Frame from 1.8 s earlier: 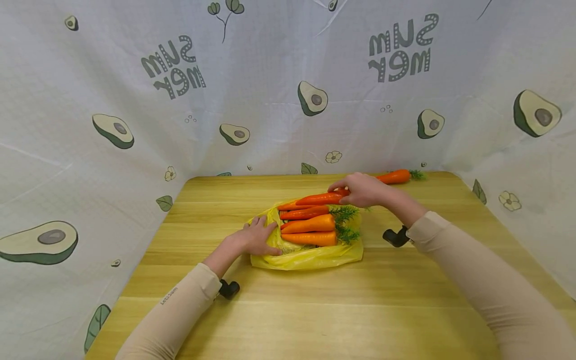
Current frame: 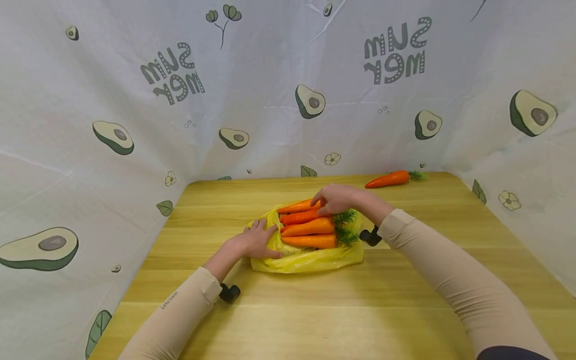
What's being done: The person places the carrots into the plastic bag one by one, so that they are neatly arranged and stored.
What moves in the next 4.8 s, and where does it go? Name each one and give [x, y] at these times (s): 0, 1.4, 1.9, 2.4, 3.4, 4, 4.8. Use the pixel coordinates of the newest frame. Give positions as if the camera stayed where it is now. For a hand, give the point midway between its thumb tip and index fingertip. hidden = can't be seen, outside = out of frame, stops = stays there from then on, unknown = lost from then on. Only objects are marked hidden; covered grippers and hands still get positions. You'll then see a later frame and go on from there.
right hand: [325, 211] [378, 181] [306, 246] stops

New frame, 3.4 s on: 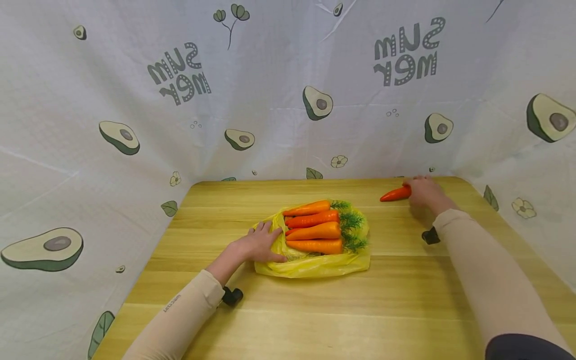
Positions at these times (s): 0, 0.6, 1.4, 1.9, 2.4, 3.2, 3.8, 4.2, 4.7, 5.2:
red-orange carrot with green leaves: [400, 193] [404, 195] [402, 195] hidden hidden [378, 187] [352, 186] [337, 189] [320, 195] [311, 205]

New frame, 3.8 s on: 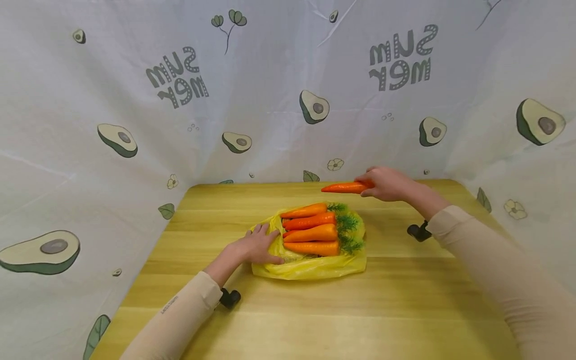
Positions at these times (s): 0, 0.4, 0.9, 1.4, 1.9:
red-orange carrot with green leaves: [348, 188] [334, 191] [317, 198] [308, 207] [307, 210]
right hand: [370, 190] [353, 193] [336, 200] [328, 207] [325, 210]

